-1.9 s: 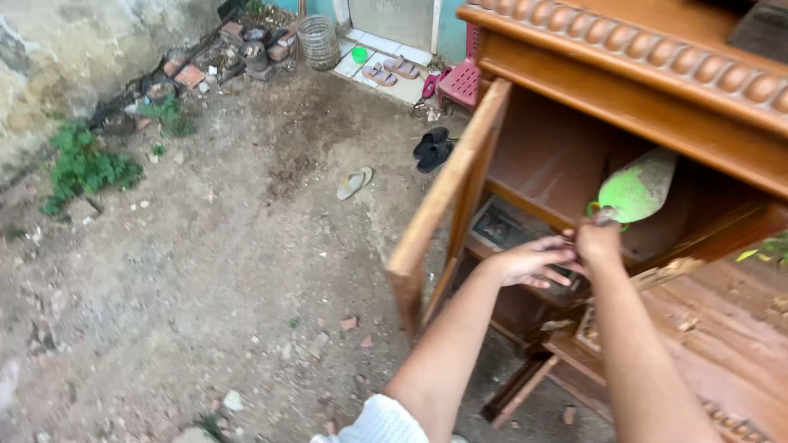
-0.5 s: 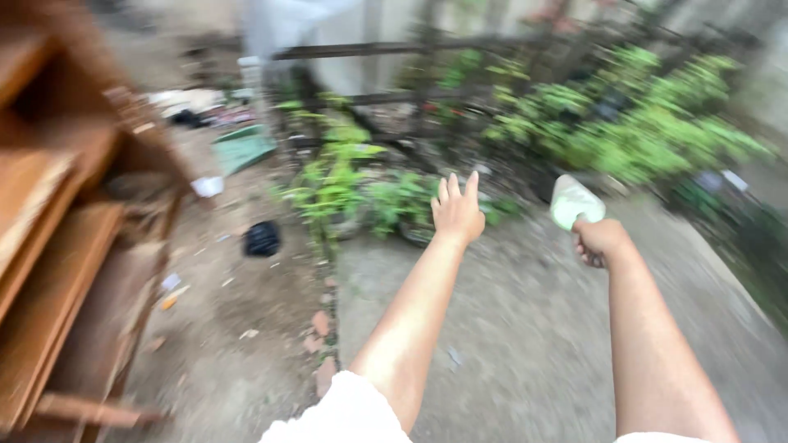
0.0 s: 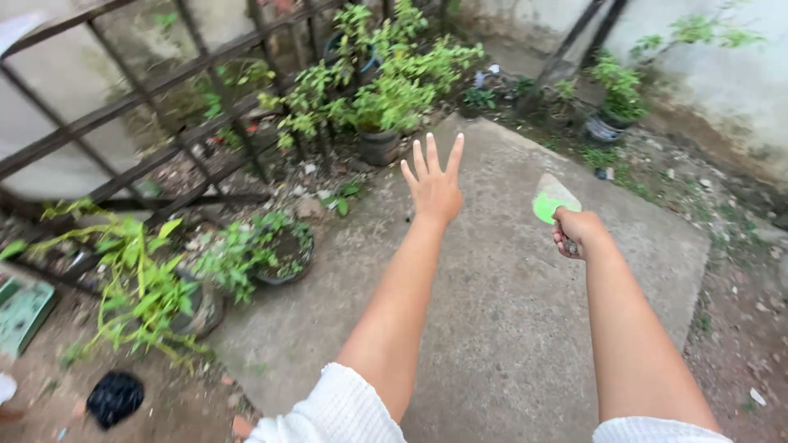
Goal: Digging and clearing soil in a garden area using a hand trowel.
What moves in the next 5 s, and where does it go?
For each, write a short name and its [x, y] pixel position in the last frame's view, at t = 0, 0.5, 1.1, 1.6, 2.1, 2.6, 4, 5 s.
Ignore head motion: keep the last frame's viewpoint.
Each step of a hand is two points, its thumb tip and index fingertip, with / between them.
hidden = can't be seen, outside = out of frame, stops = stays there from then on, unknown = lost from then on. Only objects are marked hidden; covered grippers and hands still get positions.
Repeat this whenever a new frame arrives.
green hand trowel: [557, 207] [568, 171] [689, 128] [718, 80] [713, 34] [672, 30] [572, 146] [570, 143]
left hand: [445, 184]/[458, 135] [471, 122]/[488, 77] [616, 79]/[643, 36] [656, 27]/outside outside [633, 10]/outside [560, 128]/[561, 114] [542, 134]/[542, 130]
right hand: [554, 213]/[555, 225] [567, 179]/[567, 185] [691, 134]/[690, 144] [720, 88]/[720, 94] [712, 41]/[714, 47] [674, 36]/[672, 45] [573, 151]/[572, 156] [568, 149]/[569, 152]

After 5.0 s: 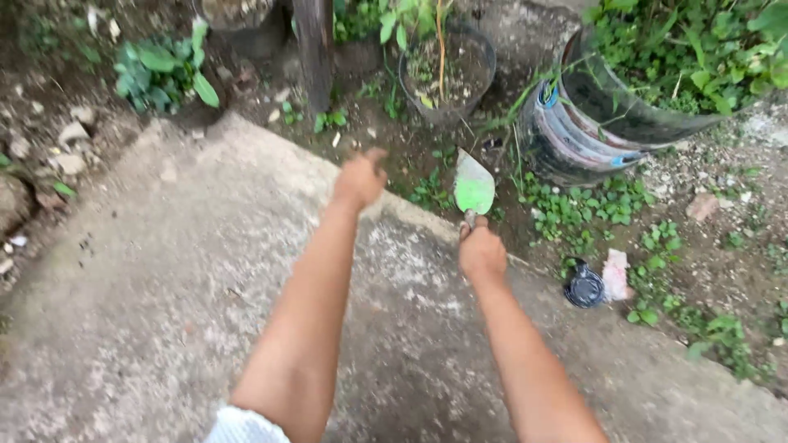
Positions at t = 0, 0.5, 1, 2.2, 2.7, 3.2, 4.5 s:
green hand trowel: [474, 193] [460, 203] [450, 183] [446, 232] [437, 223] [466, 239] [450, 207]
left hand: [381, 172]/[382, 152] [425, 201]/[435, 183] [419, 202]/[424, 201] [400, 163]/[396, 141] [403, 173]/[406, 151] [413, 191]/[418, 169] [419, 153]/[412, 129]
right hand: [467, 224]/[476, 222] [460, 221]/[464, 227] [473, 200]/[458, 211] [451, 239]/[455, 245] [430, 251]/[438, 250] [475, 241]/[479, 264] [446, 229]/[447, 236]

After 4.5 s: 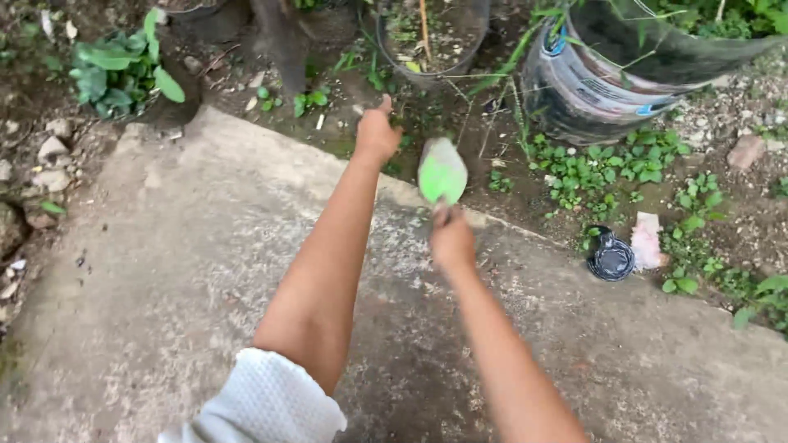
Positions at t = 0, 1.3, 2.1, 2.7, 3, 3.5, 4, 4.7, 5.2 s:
green hand trowel: [442, 181] [537, 223] [485, 220] [494, 233] [484, 216] [551, 246] [552, 219] [583, 210] [586, 245]
left hand: [403, 123]/[392, 96] [484, 149]/[489, 146] [453, 175]/[453, 164] [457, 164]/[461, 170] [475, 161]/[481, 129] [519, 181]/[529, 150] [544, 174]/[562, 146] [533, 192]/[538, 177] [514, 154]/[511, 149]
right hand: [440, 207]/[442, 214] [544, 249]/[545, 252] [480, 248]/[480, 252] [506, 251]/[506, 255] [479, 250]/[483, 255] [548, 260]/[530, 290] [546, 235]/[543, 247] [580, 230]/[579, 243] [617, 266]/[602, 288]

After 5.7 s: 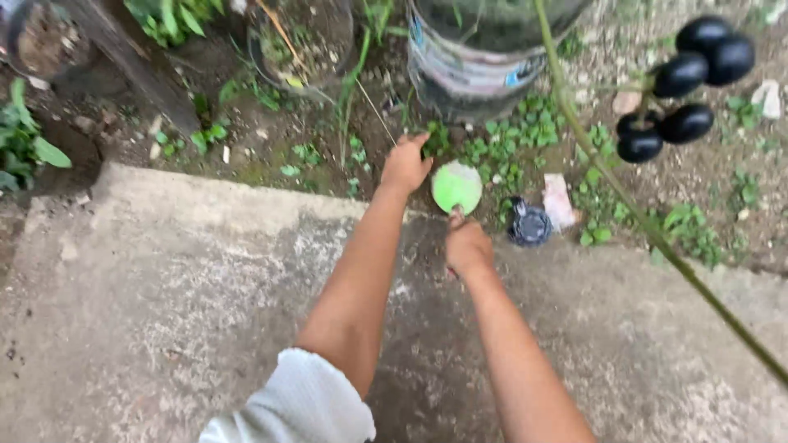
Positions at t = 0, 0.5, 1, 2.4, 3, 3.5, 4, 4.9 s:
green hand trowel: [457, 193] [487, 198] [459, 188] [555, 212] [517, 197] [522, 239] [500, 216] [548, 236]
left hand: [430, 160]/[426, 131] [411, 161]/[399, 135] [408, 163]/[415, 164] [476, 156]/[472, 152] [461, 162]/[458, 157] [458, 178]/[459, 153] [467, 174]/[468, 171] [459, 197]/[460, 194]
right hand: [455, 210]/[456, 236] [489, 224]/[493, 236] [465, 209]/[469, 228] [565, 240]/[548, 258] [522, 234]/[516, 249] [532, 262]/[535, 280] [493, 247]/[503, 253] [587, 247]/[589, 250]

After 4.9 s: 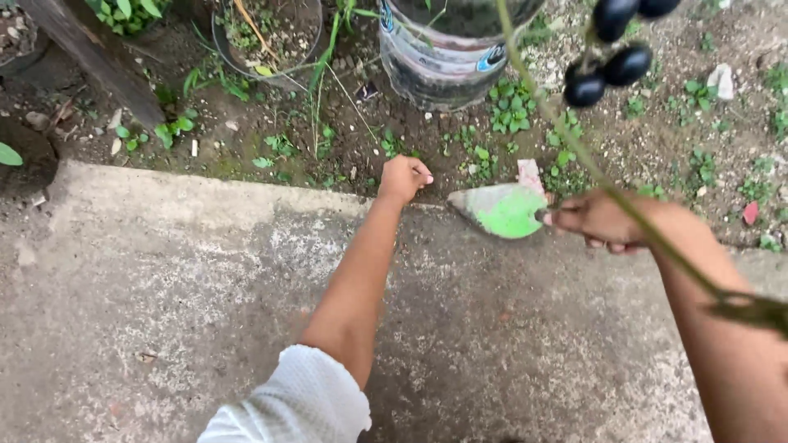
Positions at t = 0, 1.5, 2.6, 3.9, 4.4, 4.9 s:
green hand trowel: [510, 212] [499, 158] [483, 224] [494, 200] [533, 201] [538, 184]
left hand: [429, 182]/[429, 179] [456, 166]/[467, 146] [456, 162]/[461, 155] [445, 173]/[455, 153] [473, 158]/[483, 144] [482, 147]/[476, 148]
right hand: [545, 219]/[549, 224] [499, 166]/[484, 192] [477, 242]/[473, 272] [493, 218]/[482, 248] [545, 215]/[546, 247] [544, 194]/[551, 224]

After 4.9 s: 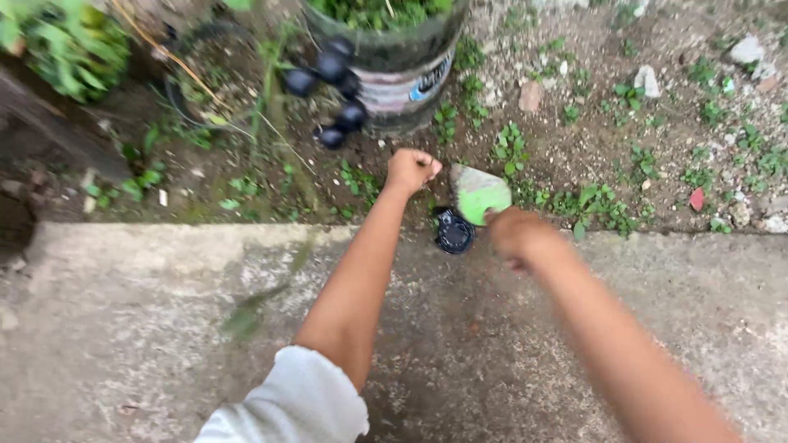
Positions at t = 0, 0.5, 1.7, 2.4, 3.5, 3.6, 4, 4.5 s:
green hand trowel: [483, 201] [562, 256] [557, 245] [494, 229] [505, 189] [508, 162] [524, 218] [525, 220]
left hand: [436, 168]/[431, 170] [450, 188]/[461, 150] [471, 198]/[475, 185] [475, 195]/[484, 192] [453, 216]/[453, 186] [450, 212]/[453, 191] [507, 195]/[491, 194] [505, 170]/[493, 183]
right hand: [488, 210]/[501, 237] [582, 255]/[577, 282] [579, 259]/[575, 289] [477, 251]/[462, 266] [499, 203]/[502, 222] [514, 175]/[504, 205] [513, 245]/[506, 271] [548, 231]/[533, 250]

